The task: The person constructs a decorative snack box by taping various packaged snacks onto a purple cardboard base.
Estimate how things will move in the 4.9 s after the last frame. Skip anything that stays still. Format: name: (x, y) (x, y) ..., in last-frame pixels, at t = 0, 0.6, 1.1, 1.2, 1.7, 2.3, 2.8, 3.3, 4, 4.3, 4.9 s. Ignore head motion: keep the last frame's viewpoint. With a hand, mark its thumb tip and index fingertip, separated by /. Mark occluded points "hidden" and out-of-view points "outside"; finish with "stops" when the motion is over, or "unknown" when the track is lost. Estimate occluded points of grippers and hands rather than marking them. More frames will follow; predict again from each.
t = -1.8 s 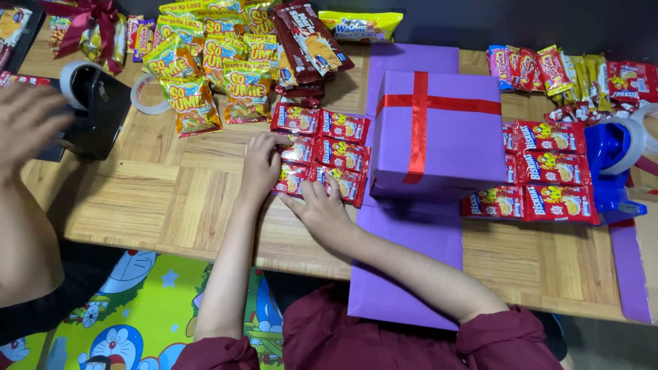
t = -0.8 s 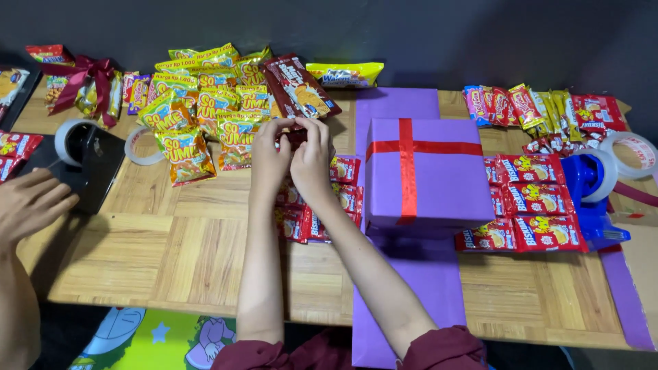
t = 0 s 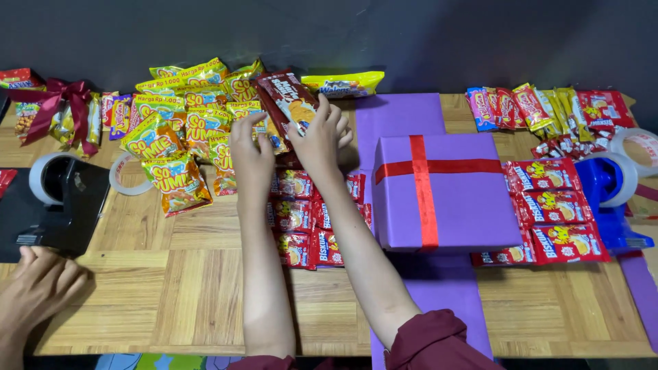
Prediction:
dark red Marie Susu biscuit packet: (292, 105) (300, 259) (417, 309) (420, 306) (419, 298) (416, 295) (407, 328) (392, 332) (393, 330) (394, 334) (385, 345)
left hand: (260, 139)/(265, 114) (304, 203)/(321, 183) (405, 298)/(416, 294) (400, 302)/(411, 296) (402, 320)/(415, 284) (393, 315)/(406, 284) (387, 287)/(405, 277) (385, 296)/(397, 288) (392, 308)/(388, 284) (395, 300)/(393, 290) (286, 226)/(291, 214)
right hand: (291, 126)/(321, 95) (309, 283)/(325, 250) (442, 329)/(434, 293) (449, 328)/(439, 292) (450, 324)/(443, 292) (454, 325)/(440, 288) outside/(435, 359) outside/(422, 359) (437, 343)/(421, 328) (421, 319)/(413, 318) (317, 242)/(298, 220)

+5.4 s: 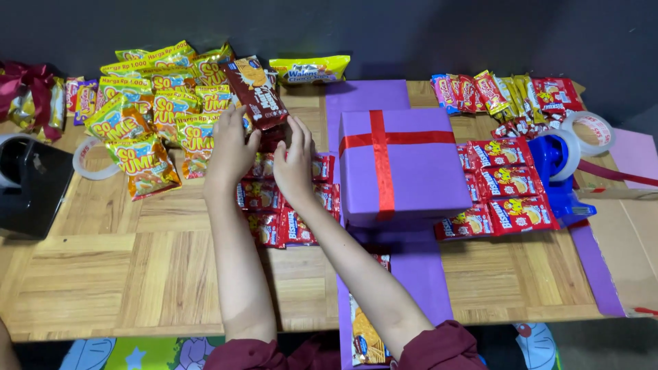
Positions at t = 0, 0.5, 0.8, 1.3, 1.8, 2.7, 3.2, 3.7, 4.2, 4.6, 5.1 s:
dark red Marie Susu biscuit packet: (257, 91) (254, 88) (257, 90) (256, 89) (253, 100) (328, 321) (443, 325) (429, 307) (421, 310) stops
left hand: (259, 133)/(246, 108) (265, 119)/(243, 102) (258, 122)/(249, 113) (266, 104)/(245, 117) (264, 127)/(228, 108) (301, 369)/(292, 301) (416, 331)/(439, 300) (386, 291)/(389, 257) (390, 282)/(386, 246) (397, 284)/(386, 247) (435, 281)/(442, 264)
right hand: (282, 143)/(288, 114) (266, 138)/(282, 106) (277, 135)/(293, 108) (279, 141)/(295, 113) (278, 150)/(273, 121) (391, 338)/(380, 312) (427, 334)/(426, 257) (434, 283)/(434, 247) (404, 291)/(405, 245) (401, 293)/(404, 248) (526, 257)/(513, 244)

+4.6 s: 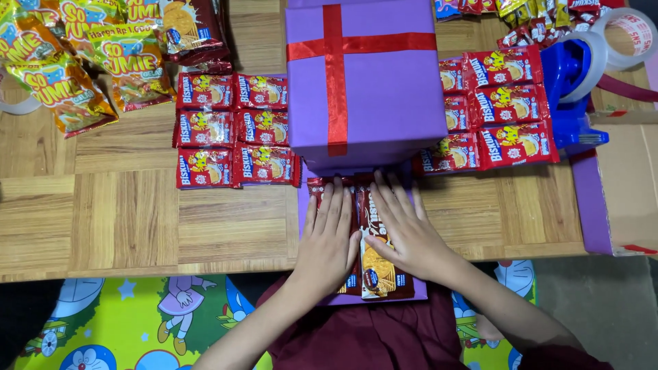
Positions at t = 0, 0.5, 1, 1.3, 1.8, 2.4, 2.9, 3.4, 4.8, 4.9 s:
strip of clear tape: hidden hidden hidden hidden (573, 149) (587, 182) (463, 212) (379, 220) hidden hidden
left hand: (360, 229)/(349, 190) (392, 226)/(400, 207) (512, 209)/(541, 206) (496, 207)/(526, 196) (503, 190)/(531, 186) (518, 189)/(531, 176) (462, 220)/(459, 214) (364, 224)/(359, 209) (353, 276)/(344, 210) (353, 274)/(344, 209)
right hand: (368, 238)/(373, 190) (505, 196)/(491, 181) (593, 136)/(581, 136) (594, 124)/(594, 126) (583, 158)/(581, 160) (600, 188)/(591, 181) (459, 229)/(457, 219) (394, 232)/(390, 205) (371, 273)/(374, 204) (371, 269)/(374, 200)

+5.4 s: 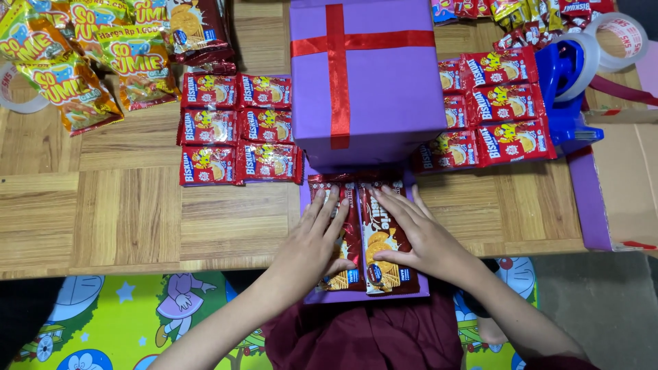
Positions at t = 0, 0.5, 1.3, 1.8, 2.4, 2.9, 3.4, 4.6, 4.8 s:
strip of clear tape: hidden hidden hidden hidden hidden hidden (565, 130) (594, 167) (533, 190)
left hand: (357, 266)/(348, 200) (358, 235)/(354, 216) (351, 224)/(337, 226) (352, 227)/(338, 217) (354, 223)/(337, 219) (470, 212)/(472, 193) (503, 191)/(514, 179) (439, 217)/(451, 207) (402, 225)/(412, 207)
right hand: (374, 258)/(376, 193) (375, 229)/(374, 228) (365, 226)/(382, 230) (368, 225)/(383, 230) (395, 222)/(395, 216) (585, 138)/(583, 130) (568, 139)/(570, 141) (601, 177)/(603, 169) (545, 200)/(539, 190)

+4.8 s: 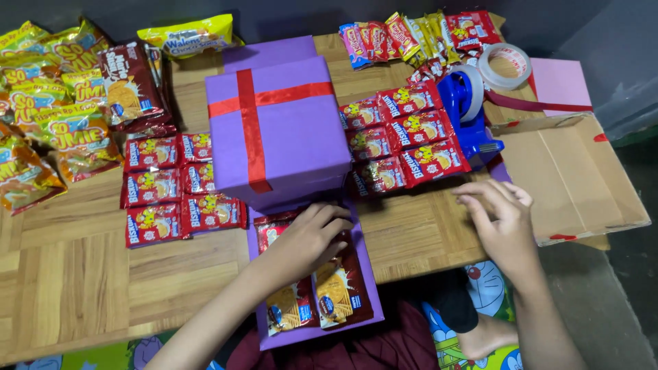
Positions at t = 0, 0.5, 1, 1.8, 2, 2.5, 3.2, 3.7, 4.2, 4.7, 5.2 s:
strip of clear tape: (456, 194) (360, 218) (355, 224) (350, 228) (348, 228) (357, 228) (356, 235) (356, 235) hidden hidden hidden
left hand: (342, 244)/(349, 225) (341, 279)/(332, 215) (340, 279)/(332, 215) (340, 280)/(333, 213) (339, 281)/(333, 212) (341, 283)/(337, 213) (347, 244)/(335, 217) (344, 245)/(335, 227) (345, 233)/(344, 208) (425, 202)/(438, 186) (426, 196)/(437, 178)
right hand: (464, 202)/(458, 194) (366, 238)/(358, 201) (360, 242)/(352, 208) (352, 247)/(349, 210) (351, 248)/(351, 209) (369, 245)/(368, 235) (375, 268)/(363, 243) (372, 265)/(365, 255) (435, 183)/(422, 168) (489, 139)/(485, 137) (483, 132)/(484, 139)

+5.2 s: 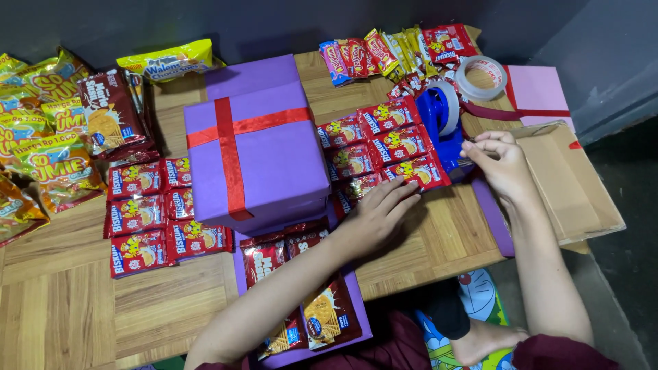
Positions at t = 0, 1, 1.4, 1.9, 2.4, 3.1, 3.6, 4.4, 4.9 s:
strip of clear tape: (461, 145) (473, 178) (418, 210) (319, 248) (246, 290) (237, 291) (238, 288) (242, 296) (243, 293)
left hand: (409, 213)/(419, 194) (404, 209)/(411, 193) (410, 218)/(414, 202) (311, 264)/(303, 259) (223, 295)/(224, 294) (226, 297)/(224, 296) (228, 291)/(223, 291) (230, 310)/(222, 312) (230, 302)/(232, 299)
right hand: (463, 145)/(464, 151) (475, 182)/(480, 183) (421, 221)/(421, 221) (339, 252)/(324, 242) (271, 297)/(270, 290) (246, 292)/(257, 285) (246, 285)/(259, 282) (257, 289)/(262, 282) (258, 290)/(259, 277)

